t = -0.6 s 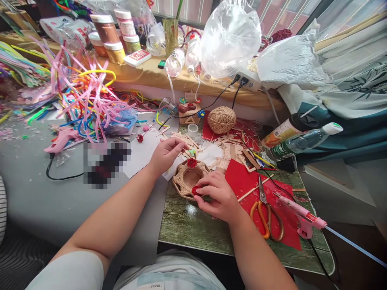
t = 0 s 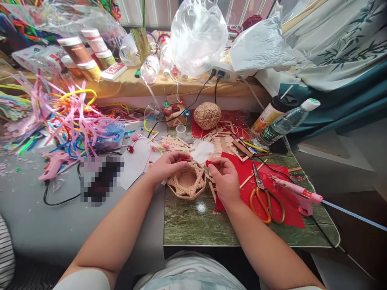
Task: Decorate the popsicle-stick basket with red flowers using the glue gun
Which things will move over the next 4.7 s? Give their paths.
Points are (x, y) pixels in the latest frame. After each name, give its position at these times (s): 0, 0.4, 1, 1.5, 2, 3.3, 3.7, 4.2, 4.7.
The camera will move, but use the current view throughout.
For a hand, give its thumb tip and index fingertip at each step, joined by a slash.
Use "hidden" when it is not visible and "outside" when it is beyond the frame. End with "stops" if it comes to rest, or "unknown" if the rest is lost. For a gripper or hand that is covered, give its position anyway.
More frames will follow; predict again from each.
red flower: (209, 164) (206, 175) hidden hidden hidden hidden hidden hidden hidden
green flower with yellow center: (186, 151) (186, 151) (186, 151) (186, 151) (186, 151) (203, 155) (201, 155) (199, 156) (189, 155)
left hand: (188, 161)/(191, 157) (195, 185)/(205, 172) (188, 130)/(184, 127) (161, 157)/(159, 155) (179, 150)/(178, 154) (201, 164)/(201, 165) (200, 162)/(202, 165) (201, 165)/(202, 167) (195, 161)/(196, 158)
right hand: (210, 164)/(214, 162) (205, 178)/(211, 165) (215, 168)/(211, 167) (208, 169)/(206, 166) (211, 166)/(210, 164) (199, 171)/(197, 172) (200, 171)/(198, 174) (202, 170)/(200, 171) (196, 175)/(194, 164)

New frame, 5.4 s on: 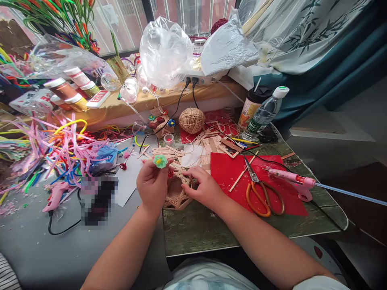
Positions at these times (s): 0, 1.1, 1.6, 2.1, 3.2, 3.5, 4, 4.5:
green flower with yellow center: (160, 161) (184, 169) (186, 176) (179, 177) (178, 175) (174, 178) stops
left hand: (169, 164)/(167, 163) (180, 174)/(185, 171) (184, 174)/(187, 175) (180, 177)/(185, 175) (170, 167)/(173, 162) (164, 159)/(167, 160) (154, 168)/(155, 171) (135, 156)/(136, 155)
right hand: (184, 185)/(181, 173) (186, 177)/(183, 173) (188, 180)/(186, 168) (186, 177)/(182, 172) (188, 175)/(187, 169) (184, 181)/(181, 174) (181, 186)/(183, 168) (177, 195)/(184, 166)

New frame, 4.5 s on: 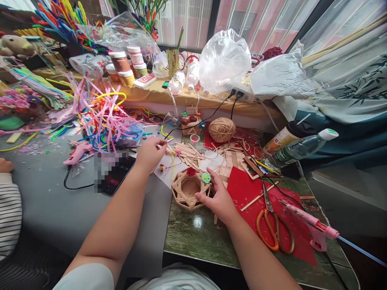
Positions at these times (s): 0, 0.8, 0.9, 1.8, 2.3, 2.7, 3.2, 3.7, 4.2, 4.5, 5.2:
pink flower with yellow center: (169, 150) (173, 140) (173, 143) (183, 167) (181, 161) (186, 165) (193, 174) (194, 178) (199, 179) (199, 176) (187, 189)
left hand: (166, 142)/(166, 142) (175, 144)/(174, 141) unknown
right hand: (196, 194)/(207, 169) (196, 194)/(206, 170) (196, 194)/(205, 170) (196, 193)/(205, 170) (200, 188)/(213, 167) (201, 186)/(213, 166) (201, 187)/(212, 166) (200, 186)/(212, 167) (191, 194)/(188, 192) (189, 191)/(186, 194) (186, 194)/(183, 195)

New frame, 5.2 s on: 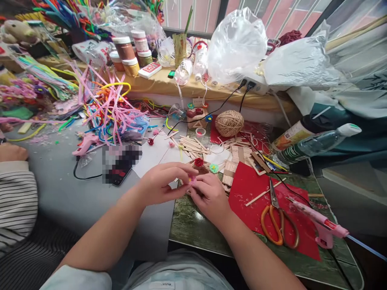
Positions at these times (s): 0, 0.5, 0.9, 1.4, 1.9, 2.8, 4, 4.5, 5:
pink flower with yellow center: (193, 182) (192, 185) (190, 184) (186, 183) (186, 183) (188, 184) (210, 184) (257, 168) (237, 173)
left hand: (188, 187)/(190, 186) (191, 190)/(191, 190) (188, 191)/(189, 191) (183, 188)/(184, 189) (184, 188)/(184, 189) (186, 188)/(186, 188) (200, 196)/(199, 169) (198, 195)/(196, 176) (196, 195)/(195, 176)
right hand: (192, 187)/(189, 188) (194, 186)/(192, 188) (192, 188)/(191, 189) (192, 187)/(191, 189) (194, 186)/(192, 189) (194, 187)/(192, 189) (204, 187)/(201, 186) (230, 177)/(229, 178) (221, 179)/(221, 179)

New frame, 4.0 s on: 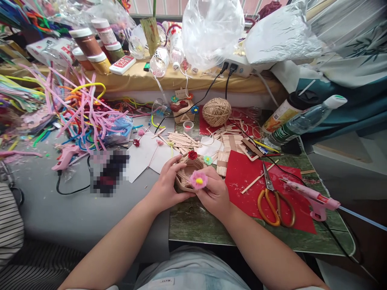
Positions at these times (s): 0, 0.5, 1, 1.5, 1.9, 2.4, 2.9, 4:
pink flower with yellow center: (199, 180) (245, 156) (227, 164) (217, 170) (213, 181) (202, 179) (198, 186) (208, 172)
left hand: (193, 193)/(188, 166) (191, 192)/(186, 173) stops
right hand: (194, 184)/(189, 184) (219, 169)/(218, 170) (211, 173)/(211, 173) (208, 176)/(207, 178) (204, 180)/(202, 181) (203, 179)/(201, 182) (204, 181)/(201, 183) (203, 175)/(202, 177)

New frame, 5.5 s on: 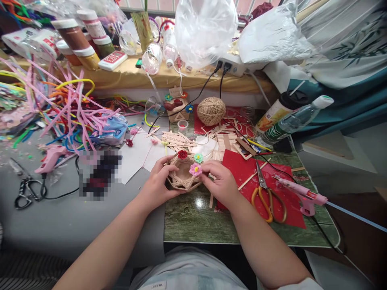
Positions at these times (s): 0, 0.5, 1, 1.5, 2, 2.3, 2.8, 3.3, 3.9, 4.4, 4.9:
pink flower with yellow center: (196, 169) (194, 172) (201, 176) (203, 176) (199, 179) (200, 179) (198, 175) (196, 177) (204, 175) (198, 177) (249, 153)
left hand: (184, 190)/(179, 171) (183, 191)/(180, 170) (200, 182)/(204, 174) (202, 177)/(200, 173) (204, 179)/(198, 174) (203, 179)/(200, 177) (204, 177)/(199, 169) (161, 145)/(163, 145) (178, 165)/(180, 151) (178, 171)/(182, 145) (180, 161)/(183, 148)
right hand: (199, 174)/(196, 175) (199, 174)/(196, 176) (204, 177)/(198, 178) (207, 177)/(204, 179) (212, 175)/(208, 172) (206, 174)/(205, 172) (208, 169)/(207, 169) (194, 180)/(194, 178) (201, 175)/(202, 173) (197, 178)/(197, 177) (249, 151)/(248, 151)

